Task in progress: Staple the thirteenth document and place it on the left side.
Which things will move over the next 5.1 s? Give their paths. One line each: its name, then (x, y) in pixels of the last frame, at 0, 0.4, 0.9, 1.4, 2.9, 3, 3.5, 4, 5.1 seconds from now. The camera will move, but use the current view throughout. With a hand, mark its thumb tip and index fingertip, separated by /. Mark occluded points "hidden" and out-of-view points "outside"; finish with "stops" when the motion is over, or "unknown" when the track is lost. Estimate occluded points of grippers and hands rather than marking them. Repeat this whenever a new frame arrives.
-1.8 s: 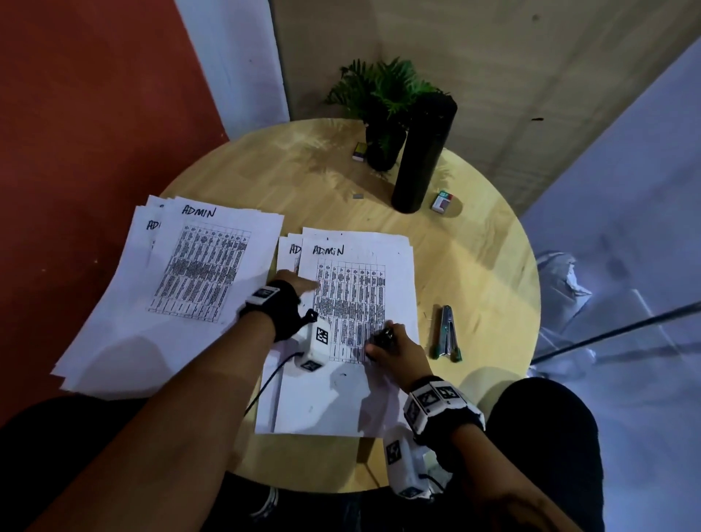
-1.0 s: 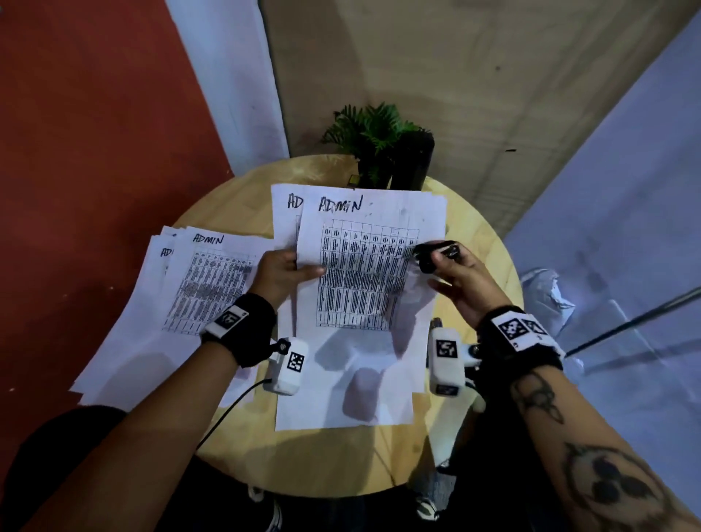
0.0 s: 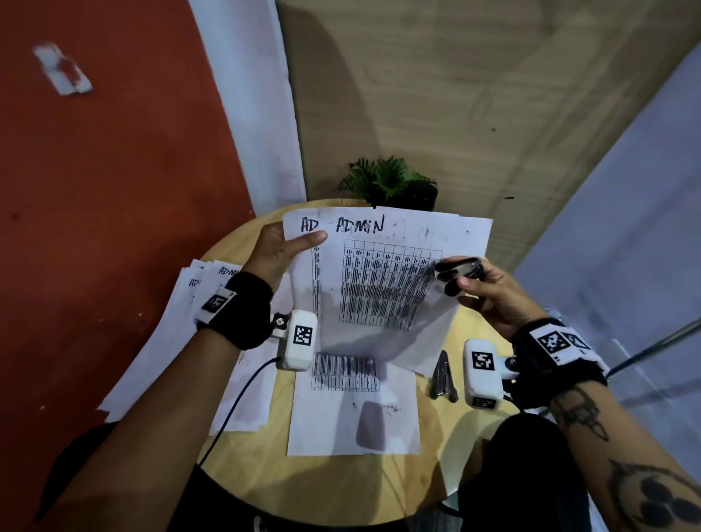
small black staple remover: (460, 273) (500, 229) (416, 111) (378, 98) (342, 67) (342, 77) (344, 88) (348, 70) (377, 39)
printed ADMIN document: (381, 290) (374, 261) (369, 260) (377, 272) (388, 292) (385, 298) (380, 308) (391, 303) (363, 311)
left hand: (329, 236)/(326, 222) (318, 192)/(317, 180) (301, 117)/(313, 101) (297, 80)/(326, 59) (318, 70)/(329, 31) (321, 63)/(329, 24) (311, 67)/(329, 39) (306, 76)/(323, 38) (366, 94)/(361, 51)
right hand: (461, 283)/(443, 264) (471, 243)/(478, 213) (358, 151)/(384, 67) (326, 165)/(343, 78) (292, 99)/(310, 19) (295, 110)/(310, 25) (309, 124)/(309, 45) (303, 102)/(315, 38) (309, 97)/(343, 43)

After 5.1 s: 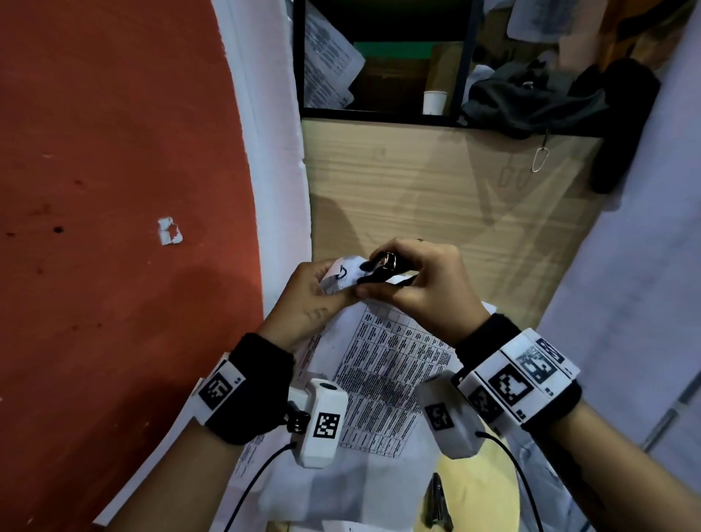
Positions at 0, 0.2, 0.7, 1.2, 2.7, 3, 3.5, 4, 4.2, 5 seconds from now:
small black staple remover: (384, 267) (383, 269) (383, 274) (389, 271) (406, 296) (395, 330) (394, 306) (398, 304) (408, 299) (421, 298)
printed ADMIN document: (375, 389) (372, 384) (365, 363) (384, 372) (365, 393) (357, 370) (352, 347) (356, 350) (362, 348) (381, 365)
left hand: (380, 287)/(375, 262) (380, 286)/(378, 270) (369, 283)/(369, 276) (373, 278)/(375, 262) (353, 287)/(351, 280) (335, 285)/(337, 279) (333, 285)/(336, 281) (343, 287)/(324, 272) (359, 287)/(342, 258) (350, 274)/(338, 276)
right hand: (357, 286)/(370, 264) (355, 287)/(374, 270) (356, 281)/(377, 271) (358, 280)/(375, 266) (383, 305)/(396, 291) (373, 344)/(383, 321) (372, 325)/(380, 298) (374, 333)/(378, 302) (384, 329)/(384, 295) (401, 325)/(401, 284)

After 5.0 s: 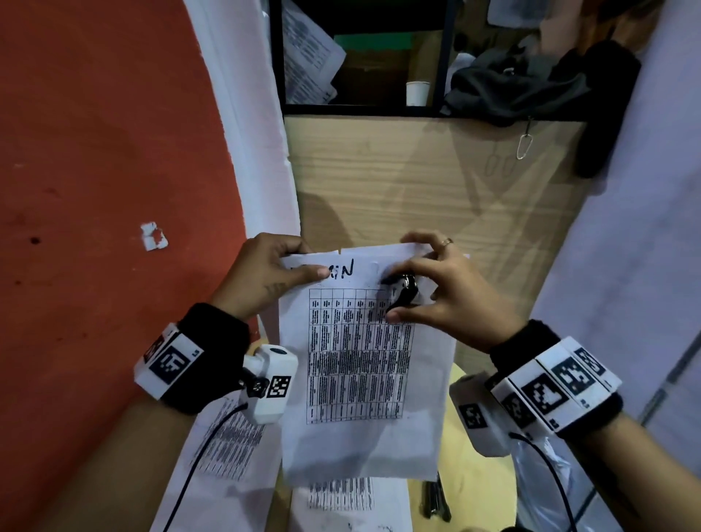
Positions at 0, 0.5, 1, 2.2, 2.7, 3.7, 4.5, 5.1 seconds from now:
small black staple remover: (402, 292) (370, 268) (357, 276) (359, 273) (368, 268) (370, 302) (352, 300) (412, 356)
printed ADMIN document: (365, 362) (367, 361) (364, 385) (357, 389) (344, 383) (334, 371) (341, 395) (322, 399)
left hand: (330, 272)/(317, 274) (348, 269)/(336, 274) (355, 267)/(342, 277) (353, 273)/(340, 280) (345, 279)/(340, 282) (352, 277)/(350, 283) (345, 282)/(337, 299) (338, 293)/(318, 301)
right hand: (382, 320)/(382, 279) (351, 288)/(359, 248) (342, 292)/(346, 256) (342, 285)/(349, 263) (345, 284)/(351, 251) (351, 284)/(351, 287) (342, 297)/(355, 297) (404, 367)/(417, 374)

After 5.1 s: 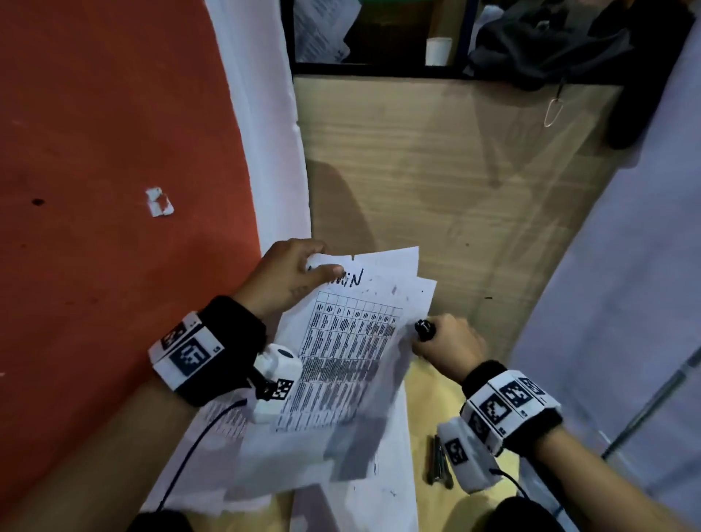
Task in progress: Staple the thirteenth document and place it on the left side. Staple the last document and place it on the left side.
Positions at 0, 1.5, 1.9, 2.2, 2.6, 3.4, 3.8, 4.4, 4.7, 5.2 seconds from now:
small black staple remover: (424, 330) (396, 463) (383, 467) (378, 462) (379, 463) (380, 466) (382, 465) (434, 387) (440, 372) (446, 366)
printed ADMIN document: (343, 373) (218, 403) (227, 416) (230, 425) stops
printed ADMIN document: (359, 502) (359, 502) (359, 502) (359, 502) (359, 502) (353, 360) (361, 360) (381, 371) (379, 373) (379, 388)
left hand: (352, 263)/(329, 271) (199, 355)/(186, 361) (209, 374)/(195, 368) (277, 377)/(265, 362) (340, 408)/(313, 402) (339, 395)/(330, 386) (340, 393)/(332, 384) (336, 374)/(327, 367) (337, 365)/(331, 354) (322, 357)/(311, 342)
right hand: (415, 342)/(429, 349) (389, 468)/(385, 444) (387, 478)/(376, 460) (380, 472)/(375, 465) (385, 470)/(377, 457) (387, 477)/(378, 458) (391, 472)/(379, 462) (414, 386)/(423, 376) (415, 369)/(422, 364) (421, 367)/(431, 361)

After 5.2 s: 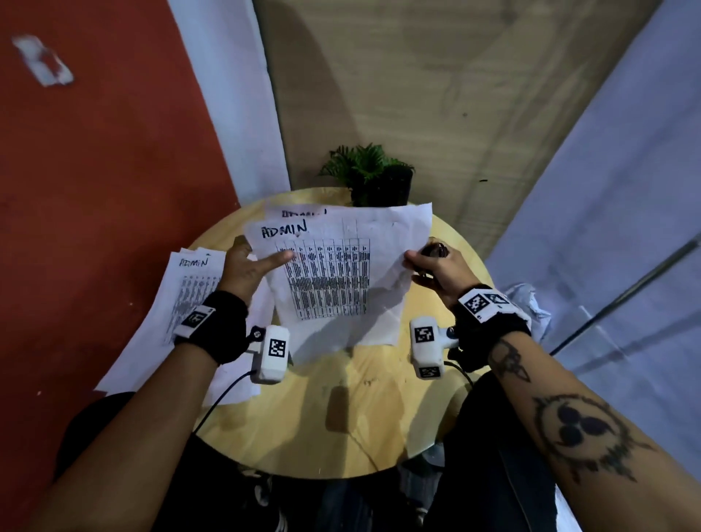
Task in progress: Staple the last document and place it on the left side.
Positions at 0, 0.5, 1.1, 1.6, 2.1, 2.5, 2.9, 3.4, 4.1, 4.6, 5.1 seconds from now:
small black staple remover: (434, 252) (473, 207) (520, 135) (517, 137) (524, 104) (440, 106) (403, 63) (390, 78) (381, 83) (385, 53) (400, 46)
printed ADMIN document: (340, 280) (345, 239) (329, 228) (349, 227) (329, 258) (301, 242) (314, 258) (325, 269) (326, 283) stops
left hand: (292, 253)/(278, 237) (281, 194)/(277, 177) (234, 113)/(191, 63) (379, 116)/(360, 123) (367, 95)/(349, 113) (345, 76)/(318, 104) (348, 74)/(327, 95) (367, 75)/(354, 74) (356, 94)/(346, 97) (347, 77)/(343, 80) (361, 70)/(344, 88)
right hand: (406, 256)/(417, 248) (435, 201)/(454, 203) (451, 132)/(487, 134) (449, 138)/(477, 135) (444, 110)/(491, 100) (394, 129)/(386, 6) (351, 104)/(372, 5) (350, 109)/(361, 21) (350, 116)/(347, 38) (329, 93)/(341, 29) (338, 88)/(356, 26)

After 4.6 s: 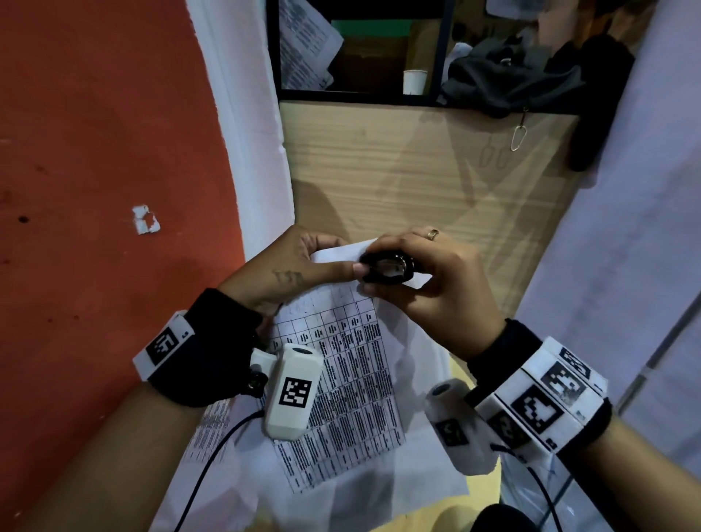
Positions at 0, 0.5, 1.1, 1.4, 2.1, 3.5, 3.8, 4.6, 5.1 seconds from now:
small black staple remover: (388, 267) (395, 264) (381, 299) (376, 299) (361, 277) (376, 268) (393, 263) (385, 280) (385, 274)
printed ADMIN document: (348, 389) (348, 389) (300, 372) (296, 360) (308, 375) (324, 385) (326, 383) (328, 368) (332, 374)
left hand: (368, 275)/(365, 273) (375, 268)/(365, 275) (342, 274)/(326, 277) (330, 269)/(327, 275) (358, 274)/(341, 280) (362, 275)/(359, 274) (362, 271)/(356, 276) (357, 264)/(353, 269) (359, 258)/(349, 269)
right hand: (359, 283)/(367, 255) (364, 280)/(373, 253) (359, 311)/(371, 289) (361, 310)/(369, 293) (345, 291)/(349, 259) (352, 285)/(361, 253) (362, 277)/(378, 243) (356, 270)/(358, 273) (358, 264)/(357, 272)

